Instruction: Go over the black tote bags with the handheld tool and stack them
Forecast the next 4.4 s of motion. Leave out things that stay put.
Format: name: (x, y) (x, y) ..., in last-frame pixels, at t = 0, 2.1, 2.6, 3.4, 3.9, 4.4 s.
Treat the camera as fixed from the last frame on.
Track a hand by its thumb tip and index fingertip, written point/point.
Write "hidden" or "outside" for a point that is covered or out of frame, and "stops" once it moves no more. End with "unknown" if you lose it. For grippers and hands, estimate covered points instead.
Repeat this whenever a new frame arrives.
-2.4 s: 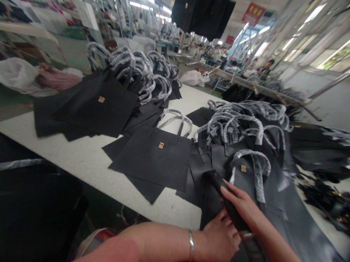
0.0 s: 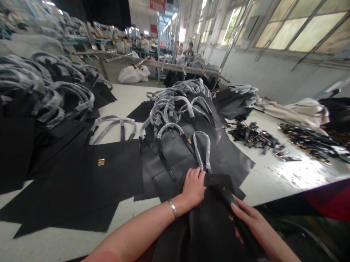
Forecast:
black handheld tool: (241, 221) hidden hidden (206, 174) (188, 186) (180, 177)
black tote bag with gold clasp: (202, 222) (185, 196) (151, 181) (96, 173) stops
black tote bag with gold clasp: (171, 182) (171, 182) (175, 186) (180, 192) (188, 184) (186, 185)
left hand: (206, 188)/(206, 173) (187, 182)/(184, 183) (135, 149)/(140, 148) (189, 210)/(190, 190) (195, 207)/(193, 197) (194, 207)/(194, 196)

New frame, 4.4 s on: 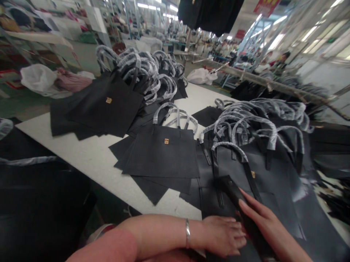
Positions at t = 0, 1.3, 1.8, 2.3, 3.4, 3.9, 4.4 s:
black handheld tool: (245, 215) (222, 220) (219, 226) (231, 223) hidden outside outside
black tote bag with gold clasp: (235, 222) (239, 226) (241, 227) (242, 229) (235, 244) (211, 241) (215, 243)
right hand: (238, 203)/(234, 192) (213, 203)/(209, 193) (218, 224)/(214, 211) (223, 212)/(218, 196) unknown

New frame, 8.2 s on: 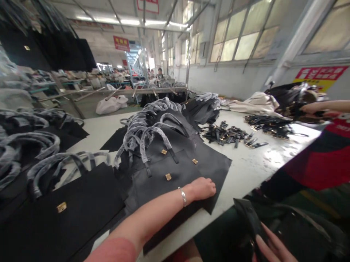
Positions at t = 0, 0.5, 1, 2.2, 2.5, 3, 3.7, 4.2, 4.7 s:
black handheld tool: hidden hidden (253, 232) (233, 215) (236, 205) (229, 197) (210, 186) (211, 183) (209, 188)
black tote bag with gold clasp: (172, 189) (176, 191) (174, 191) (169, 195) (170, 196) (170, 198) (171, 213) (172, 221) (176, 221)
left hand: (212, 191)/(209, 192) (216, 192)/(213, 192) (213, 187)/(213, 187) (208, 203)/(202, 184) unknown

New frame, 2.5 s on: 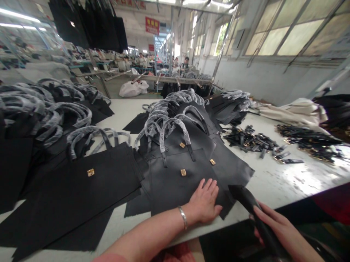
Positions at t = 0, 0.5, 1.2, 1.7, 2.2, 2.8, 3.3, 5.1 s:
black handheld tool: (258, 220) (253, 209) (232, 192) (233, 189) (230, 194) (203, 200) (201, 199) hidden
black tote bag with gold clasp: (185, 190) (185, 191) (188, 207) (189, 215) (192, 215) (198, 214) (196, 216) (197, 210)
right hand: (251, 205)/(249, 201) (242, 190)/(242, 186) (221, 176)/(220, 177) (226, 180)/(230, 177) (220, 185)/(224, 182) (196, 193)/(200, 185) (193, 190)/(196, 187) unknown

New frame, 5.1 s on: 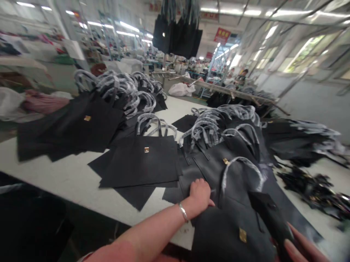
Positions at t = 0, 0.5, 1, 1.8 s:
black tote bag with gold clasp: (232, 237) (230, 234) (209, 236) (202, 220)
left hand: (216, 207)/(208, 190) (256, 158)/(248, 156) (227, 221)/(226, 217) (220, 227)/(221, 217)

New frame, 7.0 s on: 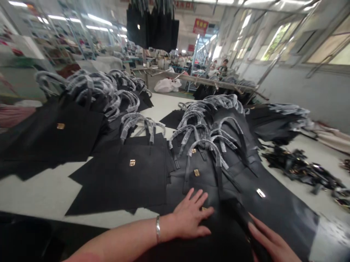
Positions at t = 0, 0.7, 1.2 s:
black handheld tool: (246, 229) (223, 211) (200, 199)
black tote bag with gold clasp: (205, 229) (211, 226) (207, 215)
left hand: (213, 237)/(215, 211) (225, 237)/(224, 211) (227, 238)/(225, 214)
right hand: (251, 222)/(247, 214) (220, 203)/(219, 196) (191, 188)/(190, 182)

